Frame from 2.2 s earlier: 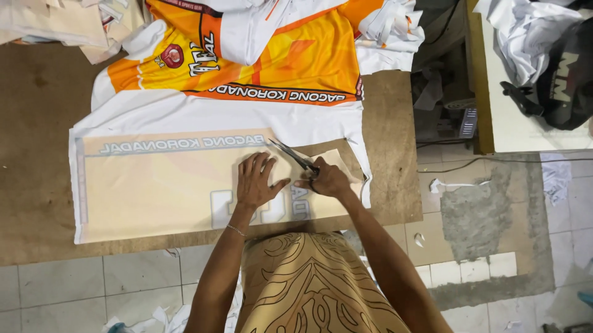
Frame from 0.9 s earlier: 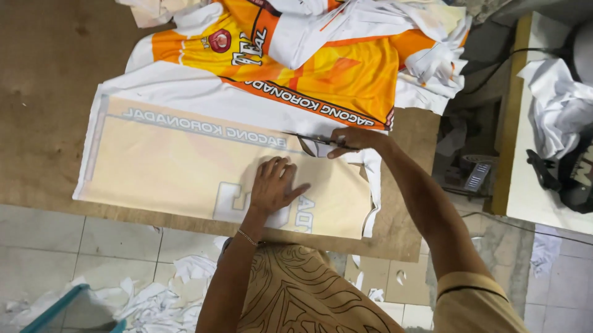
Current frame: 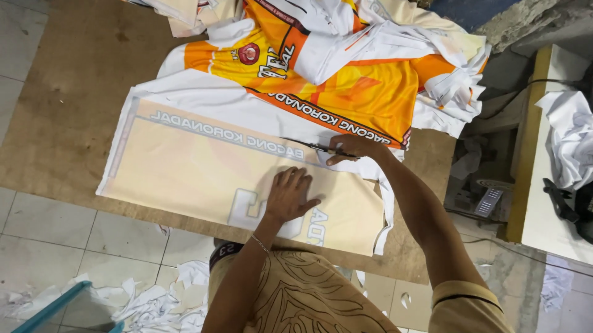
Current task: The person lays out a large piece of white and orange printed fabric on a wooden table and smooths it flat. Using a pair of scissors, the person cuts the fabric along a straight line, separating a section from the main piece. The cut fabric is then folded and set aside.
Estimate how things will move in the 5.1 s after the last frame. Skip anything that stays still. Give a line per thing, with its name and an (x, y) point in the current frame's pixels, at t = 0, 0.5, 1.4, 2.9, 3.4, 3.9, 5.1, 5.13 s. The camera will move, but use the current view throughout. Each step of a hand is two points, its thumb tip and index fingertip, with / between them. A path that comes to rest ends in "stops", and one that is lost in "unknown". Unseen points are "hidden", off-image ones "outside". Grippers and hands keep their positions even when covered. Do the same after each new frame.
black-handled scissors: (322, 148) (303, 143) (266, 134) (199, 115) (175, 108) (204, 115) (103, 227) (99, 227)
folded pale jersey panel: (239, 176) (237, 176) (230, 179) (218, 169) (219, 169) (227, 172) (240, 183) (238, 183)
left hand: (320, 201)/(310, 177) (318, 205)/(308, 178) (254, 164)/(246, 145) (221, 165)/(217, 146) (222, 167)/(214, 145) (225, 170)/(215, 144) (108, 190)/(105, 178) (107, 190)/(103, 177)
right hand: (328, 165)/(332, 153) (310, 162)/(313, 147) (273, 151)/(279, 138) (205, 135)/(218, 122) (171, 131)/(192, 110) (206, 128)/(212, 113) (81, 241)/(101, 242) (77, 240)/(98, 241)

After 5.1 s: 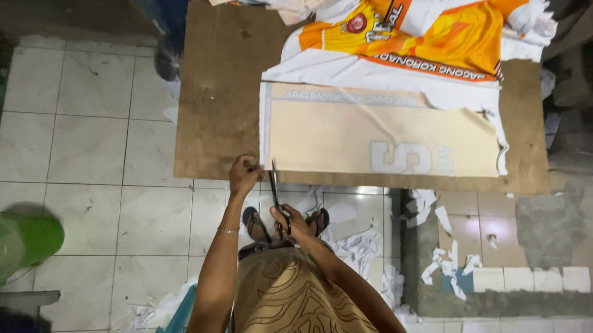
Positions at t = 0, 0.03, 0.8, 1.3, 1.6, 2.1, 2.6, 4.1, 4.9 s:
black-handled scissors: (276, 196) (273, 196) (262, 190) (262, 171) (264, 162) (264, 149) (265, 132) (301, 130) (469, 165)
folded pale jersey panel: (380, 134) (380, 134) (371, 133) (371, 136) (372, 134) (371, 131) (373, 133) (375, 141) (417, 141)
thin white fabric edge strip: (264, 130) (263, 129) (252, 122) (251, 122) (252, 119) (251, 120) (253, 125) (274, 199) (308, 203)
left hand: (265, 168)/(256, 160) (264, 168)/(255, 160) (255, 171)/(246, 161) (256, 174)/(246, 163) (255, 175)/(245, 163) (255, 175)/(245, 166) (257, 174)/(246, 166) (298, 190)/(300, 181) (409, 117)/(400, 104)
right hand: (270, 206)/(272, 212) (267, 206)/(269, 211) (248, 200)/(259, 206) (255, 171)/(257, 187) (254, 163)/(259, 176) (251, 146)/(260, 159) (252, 127)/(260, 144) (292, 144)/(308, 143) (463, 169)/(470, 179)

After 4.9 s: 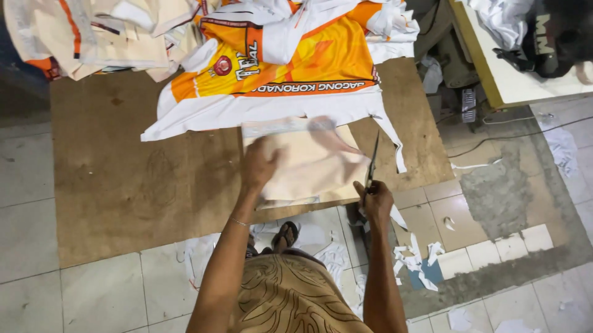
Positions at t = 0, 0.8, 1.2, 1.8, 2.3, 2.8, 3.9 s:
black-handled scissors: (372, 171) (320, 165) (314, 166) (373, 141) (386, 153) (400, 134) (405, 147)
folded pale jersey panel: (304, 165) (182, 107) outside (119, 11) stops
orange and white Team Lakay 52 fabric: (273, 65) (273, 65) (273, 65) (273, 65) (273, 65) (273, 75) (238, 180)
long white fabric offcut: (264, 116) (264, 116) (264, 116) (276, 110) (268, 174) hidden hidden
short white fabric scrap: (394, 143) (394, 143) (394, 143) (394, 143) (410, 139) hidden hidden
left hand: (280, 148)/(271, 137) (135, 53)/(139, 57) outside (253, 140)/(239, 120) (229, 252)/(210, 243) (219, 167)/(207, 155) (160, 212)/(170, 175)
right hand: (353, 182)/(368, 187) (309, 177)/(321, 173) (306, 183)/(314, 169) (363, 148)/(367, 152) (413, 159)/(400, 154) (395, 147)/(404, 142) (267, 197)/(249, 161)

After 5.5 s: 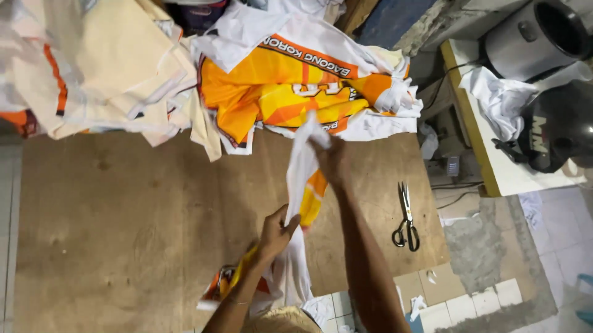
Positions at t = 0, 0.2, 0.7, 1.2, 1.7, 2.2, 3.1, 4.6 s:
orange and white Team Lakay 52 fabric: (296, 217) (283, 194) (299, 197) (314, 239) (254, 225) (254, 205) (249, 196) (268, 236)
left hand: (295, 216)/(294, 219) (246, 225)/(242, 218) (299, 224)/(298, 203) unknown
right hand: (308, 133)/(324, 138) (343, 123)/(347, 132) (389, 204)/(399, 202) outside (424, 159)/(429, 161) (311, 223)/(322, 200) (371, 229)/(386, 228) (430, 279)/(422, 264)

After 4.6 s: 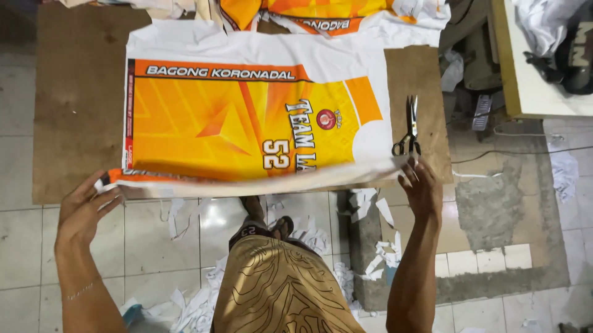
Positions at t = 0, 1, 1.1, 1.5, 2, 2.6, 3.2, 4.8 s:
orange and white Team Lakay 52 fabric: (259, 120) (255, 105) (253, 103) (250, 129) (243, 123) (242, 123) (241, 122) (237, 111)
left hand: (117, 191)/(105, 172) (124, 73)/(106, 73) (131, 99)/(99, 97) (132, 155)/(119, 150) (151, 90)/(136, 74) (121, 93)/(121, 90) (114, 97)/(114, 91) (106, 84)/(116, 79)
right hand: (417, 164)/(412, 155) (387, 94)/(398, 89) (370, 113)/(388, 108) (344, 158)/(365, 151) (334, 119)/(343, 106) (375, 91)/(375, 91) (376, 88)/(381, 84) (376, 80)/(379, 85)

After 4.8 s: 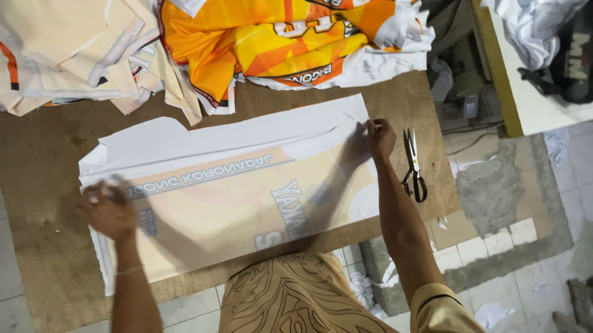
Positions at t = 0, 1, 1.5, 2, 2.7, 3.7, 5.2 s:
black-handled scissors: (413, 166) (413, 164) (401, 170) (400, 255) (370, 241) (365, 238) (355, 208)
orange and white Team Lakay 52 fabric: (232, 194) (246, 196) (265, 198) (264, 206) (265, 201) (264, 193) (292, 180)
left hand: (84, 204)/(94, 197) (366, 237)/(367, 206) (367, 219)/(353, 196) (372, 220)/(366, 196) (343, 213)/(338, 185) (343, 216)/(341, 187) (345, 201)/(357, 182)
right hand: (368, 122)/(372, 124) (422, 180)/(417, 182) (394, 195)/(403, 185) (401, 281)/(405, 265) (368, 265)/(369, 260) (357, 256)/(364, 255) (340, 210)/(342, 221)

